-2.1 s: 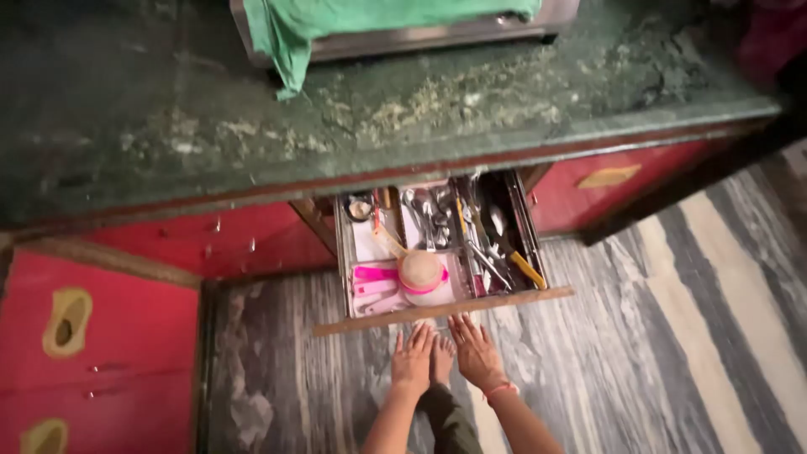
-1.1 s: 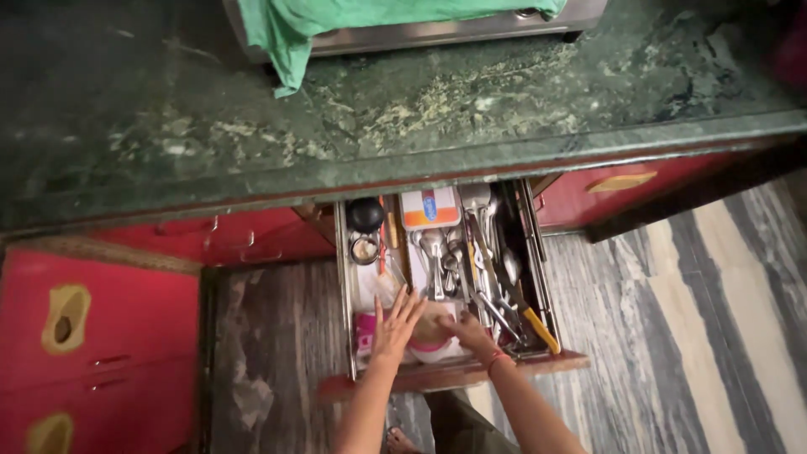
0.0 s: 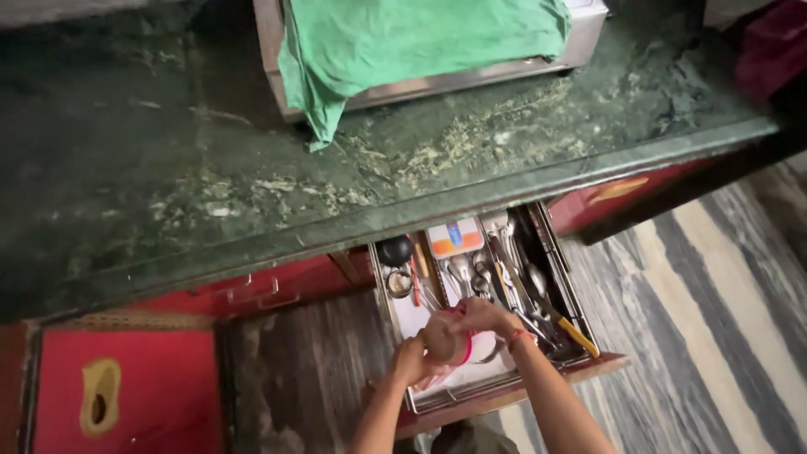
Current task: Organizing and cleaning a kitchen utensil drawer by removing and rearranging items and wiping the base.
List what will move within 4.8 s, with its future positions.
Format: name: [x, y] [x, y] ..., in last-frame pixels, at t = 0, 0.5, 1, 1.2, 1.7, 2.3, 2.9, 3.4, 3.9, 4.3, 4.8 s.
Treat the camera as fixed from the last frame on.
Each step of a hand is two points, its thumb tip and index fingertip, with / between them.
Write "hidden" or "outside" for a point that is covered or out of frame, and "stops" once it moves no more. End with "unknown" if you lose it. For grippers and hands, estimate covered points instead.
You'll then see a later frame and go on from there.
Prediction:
bunch of tea strainers: [444, 343] [455, 344] [458, 353] [457, 349] [459, 312] [273, 193] [242, 167] stops
bunch of ladle, tongs and yellow knife: [550, 305] [550, 305] [550, 305] [550, 305] [550, 305] [550, 305] [550, 305] [550, 305] [532, 283] [527, 258] [513, 262]
left hand: [444, 372]/[429, 335] [454, 375]/[442, 340] [446, 377]/[439, 359] [446, 378]/[437, 358] [464, 352]/[448, 326] [304, 211]/[299, 211] [281, 173]/[260, 151] [493, 266]/[489, 251] [495, 278]/[494, 271] [488, 283]/[485, 276] [493, 293]/[481, 277]
right hand: [448, 331]/[456, 318] [467, 320]/[468, 322] [487, 351]/[485, 347] [485, 353]/[479, 353] [490, 276]/[471, 305] [297, 197]/[294, 190] [337, 181]/[331, 169] [524, 278]/[529, 267] [533, 304]/[536, 302] [515, 262]/[522, 240] [498, 275]/[517, 249]

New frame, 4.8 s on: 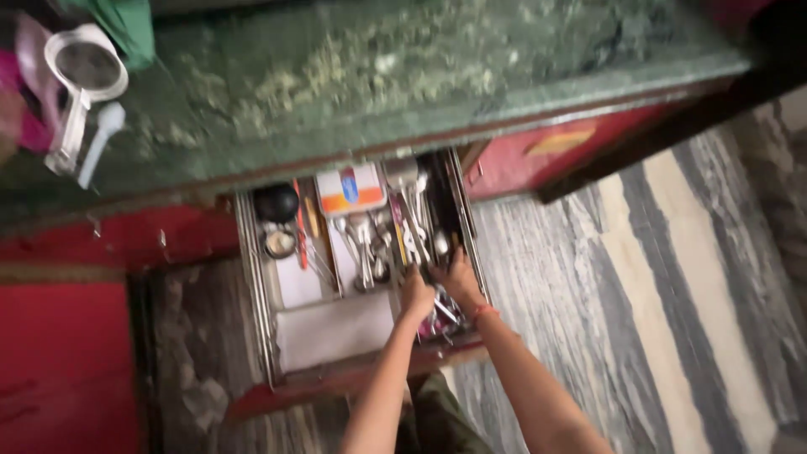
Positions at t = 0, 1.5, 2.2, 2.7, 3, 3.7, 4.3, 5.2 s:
steel pincers and gas lighter: [435, 296] [417, 281] [423, 264] [425, 256] [430, 269] [435, 265] [423, 268] [412, 304]
bunch of ladle, tongs and yellow knife: [444, 255] [435, 249] [440, 256] [459, 248] [471, 247] [463, 248] [470, 252] [456, 296]
left hand: [425, 283]/[415, 262] [408, 290]/[400, 272] [420, 264]/[406, 241] [425, 254]/[408, 244] [436, 269]/[417, 261] [441, 254]/[421, 257] [432, 232]/[427, 249] [435, 264]/[418, 279]
right hand: [431, 264]/[460, 235] [408, 277]/[453, 231] [435, 267]/[458, 260] [446, 271]/[453, 275] [458, 273]/[455, 280] [453, 276]/[465, 269] [467, 270]/[469, 284] [441, 306]/[442, 313]

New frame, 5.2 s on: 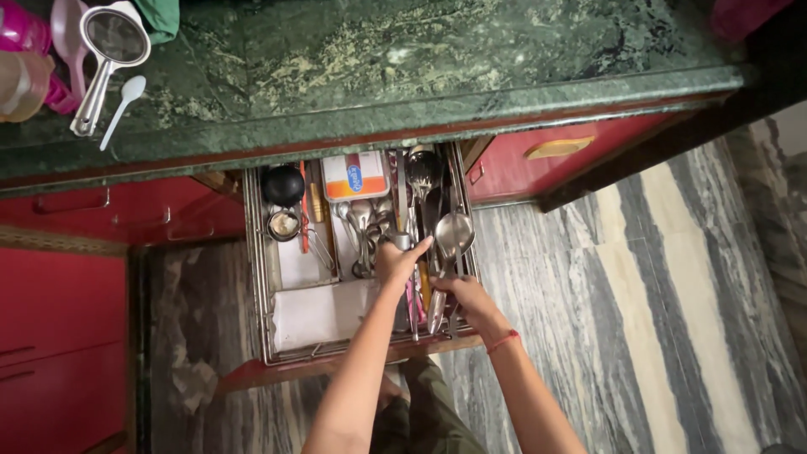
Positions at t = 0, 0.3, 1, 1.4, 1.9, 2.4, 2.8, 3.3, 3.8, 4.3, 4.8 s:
steel pincers and gas lighter: [406, 267] [374, 283] [284, 261] [283, 135] [315, 130] [317, 103] stops
bunch of ladle, tongs and yellow knife: [448, 260] [437, 274] [326, 241] [336, 118] [339, 102] [360, 68] stops
bunch of steel spatulas: [421, 189] [421, 189] [421, 189] [421, 189] [421, 189] [421, 189] [421, 189] [421, 189] [421, 189] [417, 231] [417, 238]
left hand: [430, 243]/[412, 257] [388, 244]/[385, 251] [255, 201]/[270, 206] [258, 99]/[269, 106] [310, 113]/[289, 106] [349, 144]/[336, 121] [388, 215]/[388, 196] [407, 254]/[406, 234] [421, 230]/[395, 207] [412, 263]/[403, 248] [422, 274]/[413, 276]
right hand: [434, 281]/[434, 289] [422, 293]/[423, 298] [340, 272]/[345, 257] [356, 147]/[378, 133] [359, 126]/[373, 108] [401, 140]/[397, 109] [424, 212]/[419, 194] [441, 264]/[445, 247] [436, 255]/[443, 231] [433, 261]/[434, 242] [429, 269]/[428, 266]

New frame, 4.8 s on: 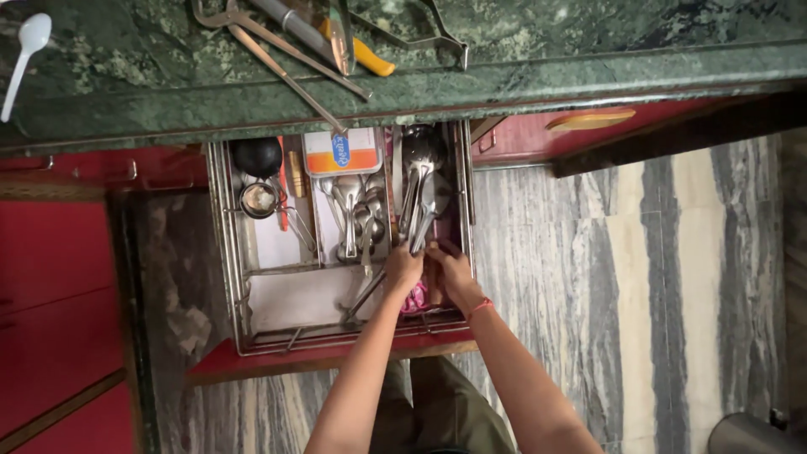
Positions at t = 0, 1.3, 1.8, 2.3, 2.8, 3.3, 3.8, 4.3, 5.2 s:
bunch of steel spatulas: [420, 208] [367, 201] [365, 223] [360, 270] outside outside outside stops
wooden-handled knife and red scissors: [436, 262] [419, 241] [416, 256] [453, 251] [502, 39] [507, 4] [512, 19] stops
left hand: [422, 249]/[412, 248] [362, 252]/[360, 262] [357, 273]/[348, 270] [346, 301]/[334, 292] [393, 66]/[372, 65] [422, 32]/outside [391, 222]/[389, 193] [410, 230]/[414, 219] [419, 284]/[419, 258]
right hand: [430, 249]/[430, 241] [405, 254]/[424, 257] [404, 274]/[422, 277] [439, 269]/[459, 255] [484, 62]/[520, 36] [486, 22]/outside [437, 179]/[445, 159] [435, 225]/[451, 202] [440, 269]/[445, 245]

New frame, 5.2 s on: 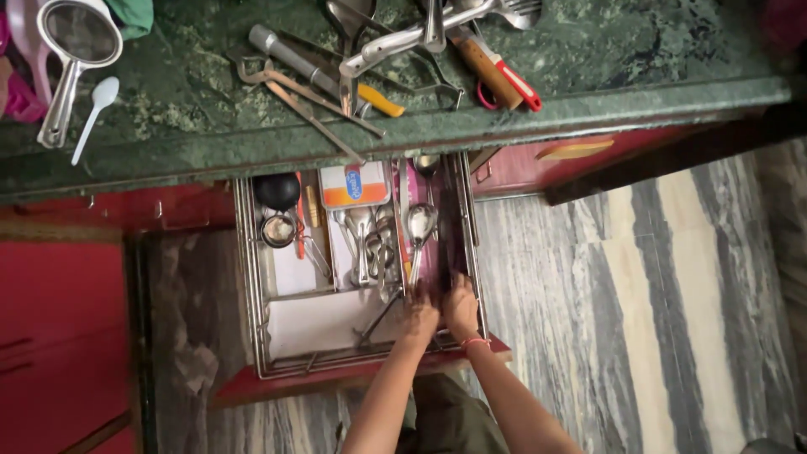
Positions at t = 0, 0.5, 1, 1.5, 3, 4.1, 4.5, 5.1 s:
long knife with yellow handle: [405, 227] [405, 227] [412, 249] [405, 249] [502, 73] stops
small dark knife: [450, 259] [449, 261] [449, 276] [446, 267] [480, 61] stops
steel serving spoon: [419, 240] [419, 240] [419, 240] [419, 240] [419, 240] [396, 264] [355, 333] [348, 188]
left hand: [431, 309]/[429, 285] [429, 294]/[430, 295] [422, 291]/[407, 279] [413, 297]/[411, 294] [400, 200]/[410, 161] [326, 339]/[315, 316] [311, 341]/[297, 314] [268, 210]/[239, 171]
right hand: [450, 290]/[453, 269] [444, 293]/[458, 292] [439, 289]/[445, 294] [456, 292]/[455, 297] [478, 138]/[491, 116] [413, 279]/[418, 270] [387, 322]/[377, 314] [393, 199]/[399, 184]

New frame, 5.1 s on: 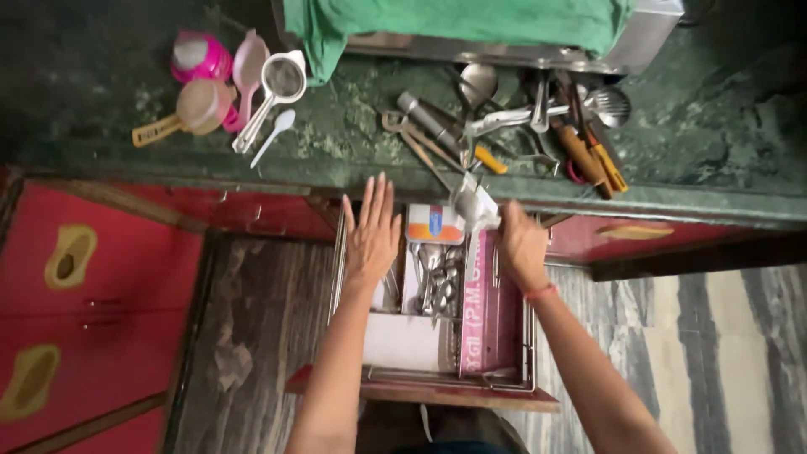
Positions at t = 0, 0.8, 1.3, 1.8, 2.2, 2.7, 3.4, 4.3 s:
steel serving spoon: [474, 209] [454, 119] stops
bunch of steel spoons: [438, 277] [438, 277] [450, 286] [447, 276] [440, 282] [450, 268] [413, 138] [383, 152]
left hand: [398, 216]/[388, 182] [395, 220]/[396, 183] [394, 237]/[395, 199] [399, 228]/[397, 191] [399, 229]/[394, 192] [392, 223]/[385, 183] [386, 228]/[372, 166] [384, 228]/[375, 184]
right hand: [495, 227]/[505, 215] [469, 192]/[468, 178] [439, 297]/[464, 295] [427, 286]/[457, 281] [442, 282]/[450, 287] [458, 278]/[458, 289] [411, 145]/[426, 136] [426, 298]/[452, 291]

